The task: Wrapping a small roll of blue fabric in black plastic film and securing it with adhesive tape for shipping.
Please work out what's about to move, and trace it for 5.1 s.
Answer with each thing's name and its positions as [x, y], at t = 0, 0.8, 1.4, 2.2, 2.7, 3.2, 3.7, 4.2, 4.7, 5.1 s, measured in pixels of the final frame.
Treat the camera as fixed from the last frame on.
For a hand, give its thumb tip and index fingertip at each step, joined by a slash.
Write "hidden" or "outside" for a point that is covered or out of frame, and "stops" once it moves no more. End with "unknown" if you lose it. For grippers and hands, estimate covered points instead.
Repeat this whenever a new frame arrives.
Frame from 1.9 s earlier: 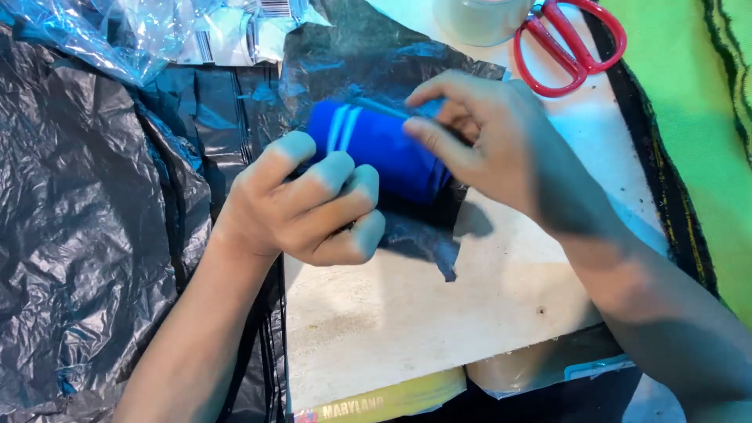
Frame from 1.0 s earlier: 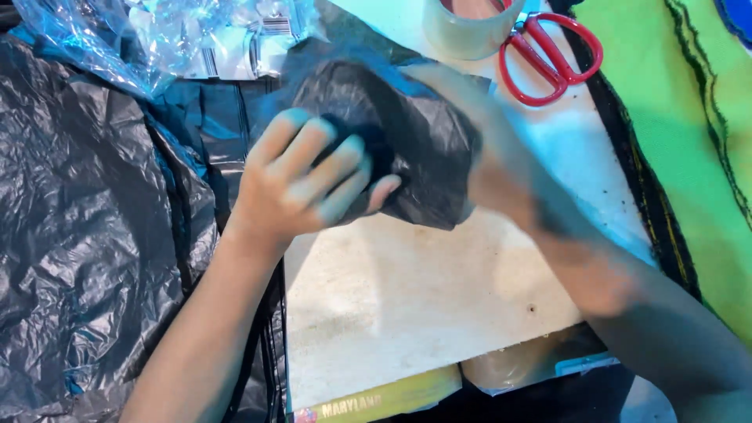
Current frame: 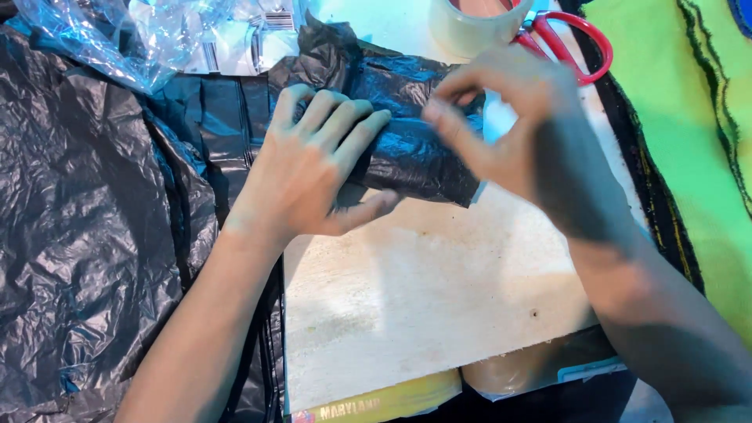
black plastic film with barcode label: [391, 135] [383, 133] [379, 174] [388, 160] [396, 151] [402, 145] [410, 167] [411, 167] [401, 147] [396, 167]
left hand: [399, 196]/[385, 112] [393, 190]/[361, 126] [360, 241]/[361, 189] [374, 193]/[379, 136] [422, 192]/[390, 117] [428, 208]/[393, 177] [399, 148]/[419, 158] [384, 196]/[368, 206] [418, 187]/[401, 122] [380, 140]/[376, 127]
right hand: [424, 109]/[434, 100] [418, 183]/[431, 140] [406, 241]/[408, 185] [418, 189]/[410, 165] [412, 172]/[414, 101] [430, 95]/[435, 91] [451, 197]/[461, 204] [420, 245]/[434, 219] [433, 159]/[411, 121] [441, 142]/[415, 128]

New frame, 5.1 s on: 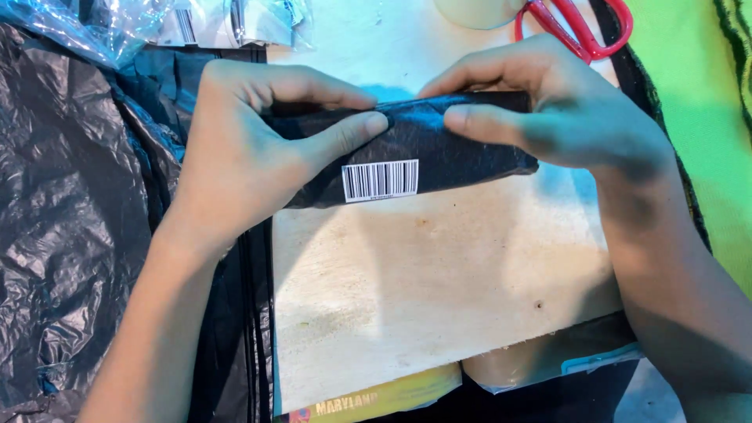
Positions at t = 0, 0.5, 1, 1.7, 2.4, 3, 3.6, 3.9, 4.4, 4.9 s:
black plastic film with barcode label: [397, 150] [401, 158] [408, 146] [399, 103] [392, 116] [423, 119] [393, 191] [393, 185] [400, 188] [396, 195]
left hand: [379, 119]/[375, 105] [378, 161]/[369, 131] [403, 167]/[396, 146] [392, 115]/[392, 128] [419, 184]/[402, 161] [410, 150]/[415, 143] [416, 144]/[389, 81] [409, 137]/[393, 123] [410, 130]/[394, 120] [377, 112]/[380, 88]
right hand: [448, 123]/[419, 106] [443, 165]/[419, 132] [438, 167]/[431, 119] [419, 118]/[445, 97] [422, 113]/[419, 96] [475, 92]/[493, 89] [414, 86]/[426, 72] [413, 82]/[422, 55] [407, 90]/[407, 91] [415, 96]/[401, 78]

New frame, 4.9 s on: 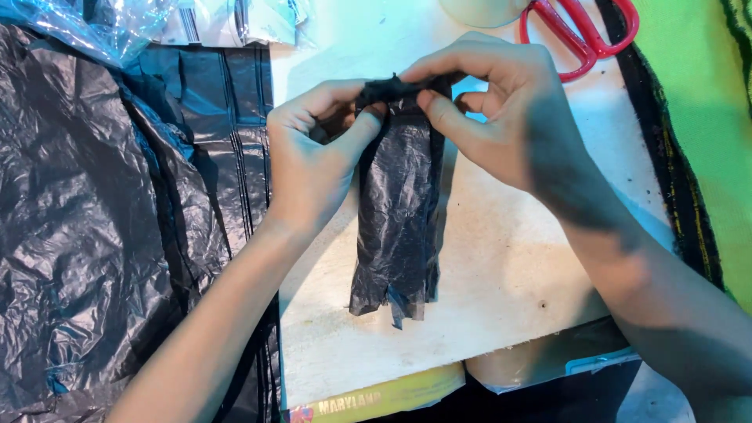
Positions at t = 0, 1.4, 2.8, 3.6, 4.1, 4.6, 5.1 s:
black plastic film with barcode label: [399, 195] [409, 194] [400, 199] [399, 201] [406, 210] [404, 209] [399, 186]
left hand: [380, 111]/[383, 88] [401, 119]/[392, 114] [360, 90]/[330, 59] [366, 91]/[332, 67] [404, 149]/[398, 81] [398, 149]/[382, 112] [364, 93]/[368, 78]
right hand: [419, 95]/[405, 78] [415, 95]/[426, 99] [394, 137]/[376, 107] [398, 131]/[376, 116] [428, 131]/[427, 137] [413, 112]/[381, 98] [385, 73]/[392, 70]

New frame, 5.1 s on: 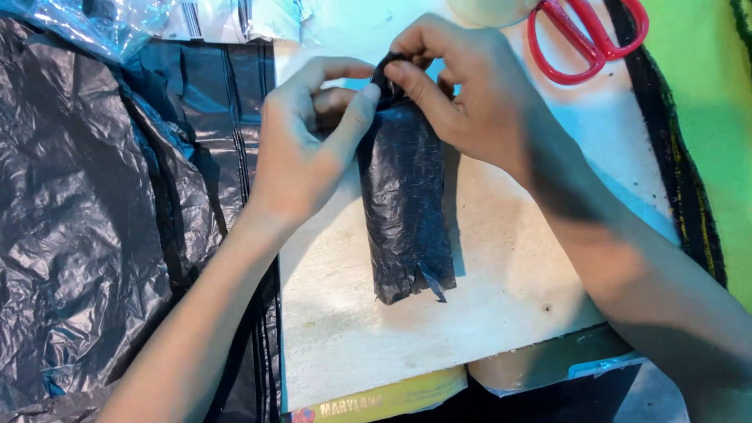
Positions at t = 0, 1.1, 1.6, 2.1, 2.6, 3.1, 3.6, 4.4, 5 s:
black plastic film with barcode label: [405, 188] [406, 184] [424, 139] [401, 134] [412, 138] [404, 118] [409, 76] [416, 94] [414, 96]
left hand: [372, 93]/[375, 77] [380, 113]/[374, 83] [379, 116]/[346, 32] [368, 95]/[381, 66] [387, 115]/[395, 73] [364, 100]/[374, 60] [300, 85]/[351, 26] [363, 128]/[377, 46] [327, 114]/[313, 115]
right hand: [393, 72]/[399, 69] [401, 107]/[385, 103] [391, 159]/[413, 58] [394, 129]/[392, 61] [409, 150]/[397, 61] [433, 125]/[401, 93] [435, 87]/[448, 48] [436, 96]/[442, 84] [434, 99]/[436, 57]

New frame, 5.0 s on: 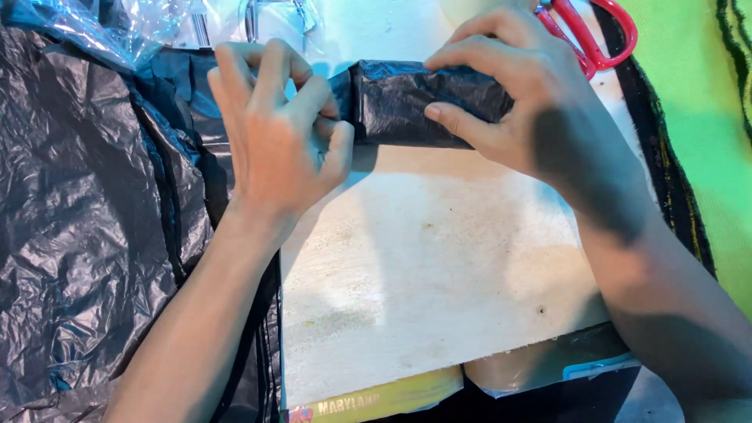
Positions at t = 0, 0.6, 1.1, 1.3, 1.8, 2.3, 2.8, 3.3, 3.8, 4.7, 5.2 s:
left hand: [328, 120]/[315, 121] [288, 45]/[269, 57] [319, 71]/[271, 42] [292, 58]/[275, 51] [345, 90]/[300, 38] [339, 90]/[307, 49] [337, 87]/[304, 52] [329, 80]/[297, 52] [310, 67]/[318, 62] [336, 74]/[335, 72] [355, 88]/[341, 101]
right hand: [430, 106]/[432, 67] [445, 86]/[459, 76] [448, 86]/[455, 79] [448, 87]/[458, 78] [467, 57]/[472, 56] [505, 59]/[513, 67] [488, 102]/[496, 51] [484, 92]/[494, 56] [488, 64]/[479, 49] [491, 112]/[485, 78] [501, 99]/[521, 95]

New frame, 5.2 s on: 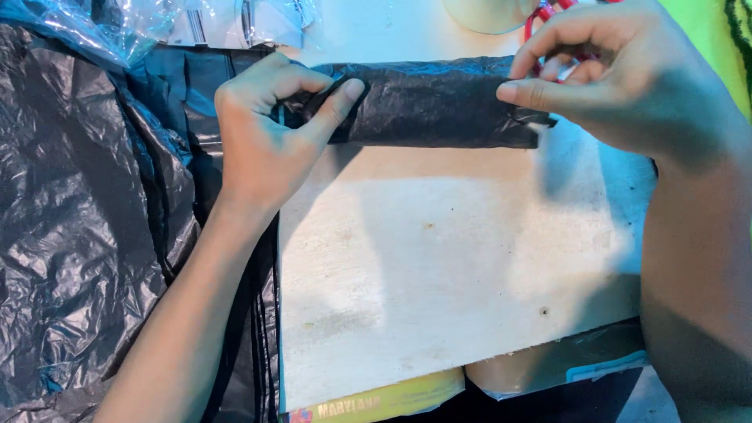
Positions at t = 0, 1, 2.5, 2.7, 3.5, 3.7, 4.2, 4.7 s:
black plastic film with barcode label: [418, 105] [408, 115] [424, 115] [435, 126] [427, 122] [419, 116] [420, 144] [420, 173]
roll of clear packing tape: [489, 13] [489, 13] [489, 13] [489, 13] outside outside [461, 18] [347, 92]
left hand: [353, 84]/[338, 98] [344, 93]/[322, 114] [394, 116]/[390, 77] [429, 148]/[424, 108] [430, 166]/[418, 100] [423, 157]/[409, 76] [433, 174]/[393, 80] [390, 199]/[364, 147]
right hand: [502, 96]/[523, 91] [434, 103]/[436, 71] [442, 83]/[442, 69] [438, 98]/[432, 85] [490, 18]/outside [472, 14]/outside [480, 77]/[500, 52] [430, 152]/[466, 54]

